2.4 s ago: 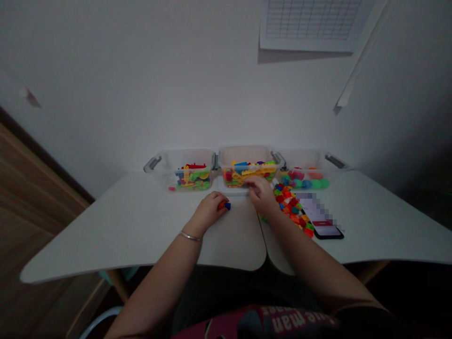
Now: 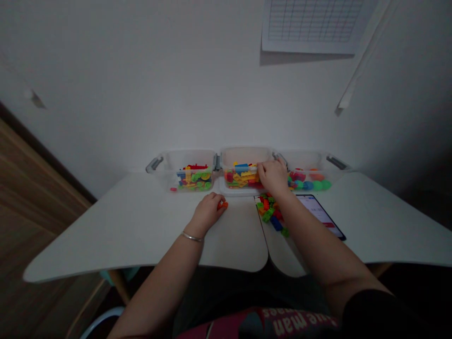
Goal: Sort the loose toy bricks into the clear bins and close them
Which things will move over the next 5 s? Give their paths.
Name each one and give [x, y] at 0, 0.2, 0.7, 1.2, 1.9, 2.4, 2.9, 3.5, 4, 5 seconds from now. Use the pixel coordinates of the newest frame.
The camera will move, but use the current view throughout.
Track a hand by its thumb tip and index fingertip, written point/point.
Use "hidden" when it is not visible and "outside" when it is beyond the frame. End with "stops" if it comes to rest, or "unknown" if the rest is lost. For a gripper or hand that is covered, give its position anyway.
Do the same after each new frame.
orange brick: [222, 204] [222, 204] [222, 204] [223, 204] [230, 201] [231, 201] [243, 190] [261, 163] hidden hidden
left hand: [225, 205]/[225, 204] [225, 205]/[224, 204] [225, 205]/[225, 203] [226, 206]/[226, 204] [230, 205]/[231, 200] [230, 205]/[231, 202] [227, 202]/[230, 203] [225, 205]/[231, 205] [226, 208]/[231, 205] [229, 202]/[226, 194]
right hand: [259, 164]/[258, 170] [258, 165]/[257, 171] [258, 167]/[254, 161] [237, 199]/[233, 189] [230, 205]/[230, 199] [230, 205]/[233, 201] [240, 188]/[240, 186] [262, 161]/[261, 164] [259, 163]/[257, 168] [237, 191]/[238, 191]

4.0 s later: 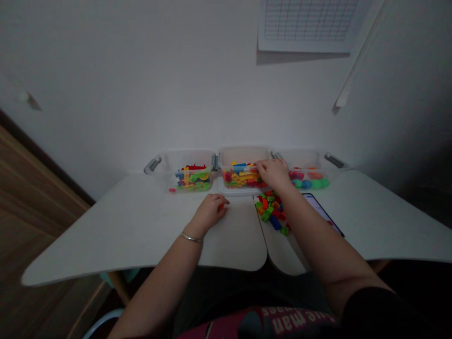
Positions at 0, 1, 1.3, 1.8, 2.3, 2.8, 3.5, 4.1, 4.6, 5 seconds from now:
small orange brick: hidden [224, 199] [224, 201] [226, 203] [235, 195] [263, 159] hidden hidden hidden hidden
pile of colorful bricks: [272, 211] [272, 211] [272, 211] [272, 211] [272, 211] [272, 211] [272, 211] [272, 211] [289, 205] [290, 205]
left hand: [224, 209]/[229, 205] [227, 203]/[224, 194] [225, 204]/[225, 196] [227, 207]/[228, 200] [228, 205]/[228, 199] [227, 203]/[228, 202] [227, 204]/[229, 205] stops
right hand: [256, 163]/[255, 168] [235, 191]/[236, 191] [224, 201]/[229, 200] [225, 204]/[230, 202] [233, 195]/[234, 192] [263, 161]/[258, 154] [254, 169]/[256, 164] [264, 178]/[262, 164] [257, 218]/[259, 200] [258, 211]/[257, 197]

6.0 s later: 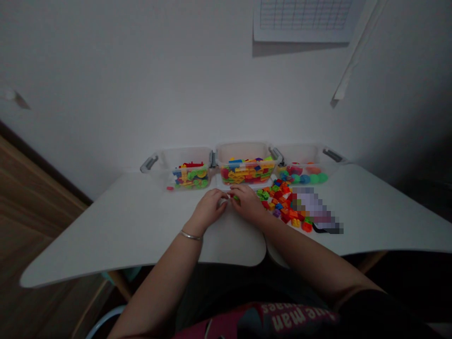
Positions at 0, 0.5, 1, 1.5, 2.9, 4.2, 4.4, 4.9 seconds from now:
pile of colorful bricks: [280, 202] [286, 202] [282, 203] [280, 203] [246, 202] [255, 206] stops
left hand: [225, 203]/[228, 199] [233, 213]/[240, 199] [233, 214]/[238, 200] [229, 208]/[231, 194] [231, 212]/[235, 198] [227, 205]/[230, 196] stops
right hand: [233, 198]/[228, 194] [249, 213]/[255, 193] [245, 201]/[241, 194] [233, 194]/[227, 187] [248, 194]/[247, 188] [269, 188]/[277, 183] [268, 190]/[276, 185] [262, 190]/[266, 186]

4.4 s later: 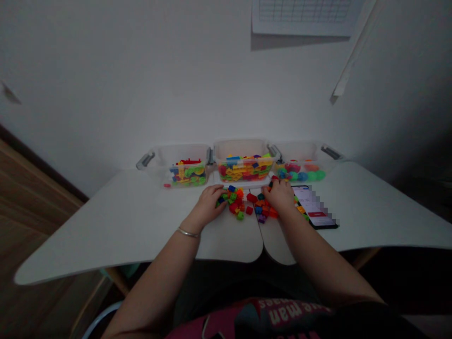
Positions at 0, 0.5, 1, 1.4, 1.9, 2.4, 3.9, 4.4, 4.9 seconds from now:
small red brick: hidden hidden hidden hidden [276, 180] [276, 180] [276, 184] [277, 185] [268, 152]
long teal brick: hidden [264, 189] [255, 187] [254, 189] [249, 189] stops
right hand: [266, 187]/[274, 182] [259, 188]/[264, 183] [253, 183]/[253, 184] [257, 177]/[253, 182] [278, 199]/[281, 189] [264, 191]/[263, 188] [272, 186]/[270, 185] [271, 185]/[271, 183] [270, 155]/[265, 152]

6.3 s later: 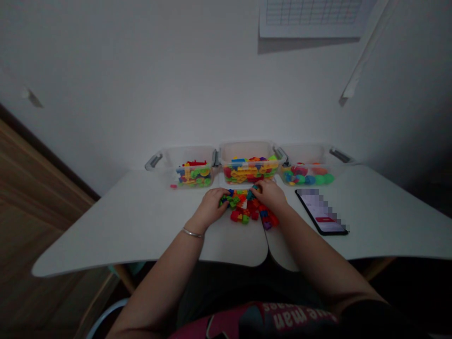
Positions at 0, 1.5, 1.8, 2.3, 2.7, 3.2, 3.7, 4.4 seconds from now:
long teal brick: [251, 193] [250, 199] [249, 200] [247, 198] [268, 164] [264, 162] [260, 159] [260, 159]
left hand: [227, 202]/[231, 195] [235, 206]/[239, 196] [238, 209]/[242, 202] [235, 206]/[239, 200] [234, 205]/[238, 199] [232, 204]/[236, 198] [230, 202]/[233, 192] [230, 203]/[233, 194]
right hand: [251, 189]/[253, 187] [256, 197]/[245, 196] [254, 197]/[246, 196] [251, 197]/[248, 198] [269, 172]/[267, 171] [260, 161]/[258, 161] [262, 172]/[260, 159] [242, 196]/[240, 192]

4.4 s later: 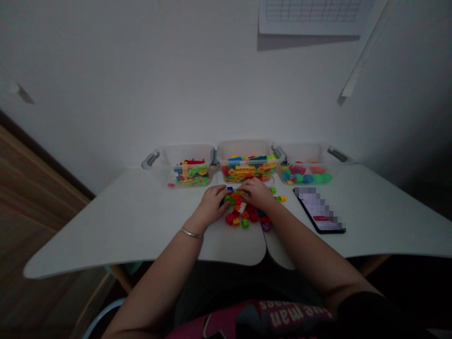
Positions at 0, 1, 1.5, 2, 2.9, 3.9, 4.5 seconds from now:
yellow brick: [241, 192] [241, 195] [245, 192] [246, 193] [270, 156] [254, 157] [254, 157]
blue square brick: [230, 189] [230, 189] [230, 189] [230, 189] [230, 189] [230, 189] [239, 194]
right hand: [241, 195]/[238, 191] [237, 200]/[234, 195] [247, 194]/[243, 192] [246, 195]/[243, 194] [270, 163]/[264, 157] [247, 182]/[241, 179] [241, 197]/[235, 192]

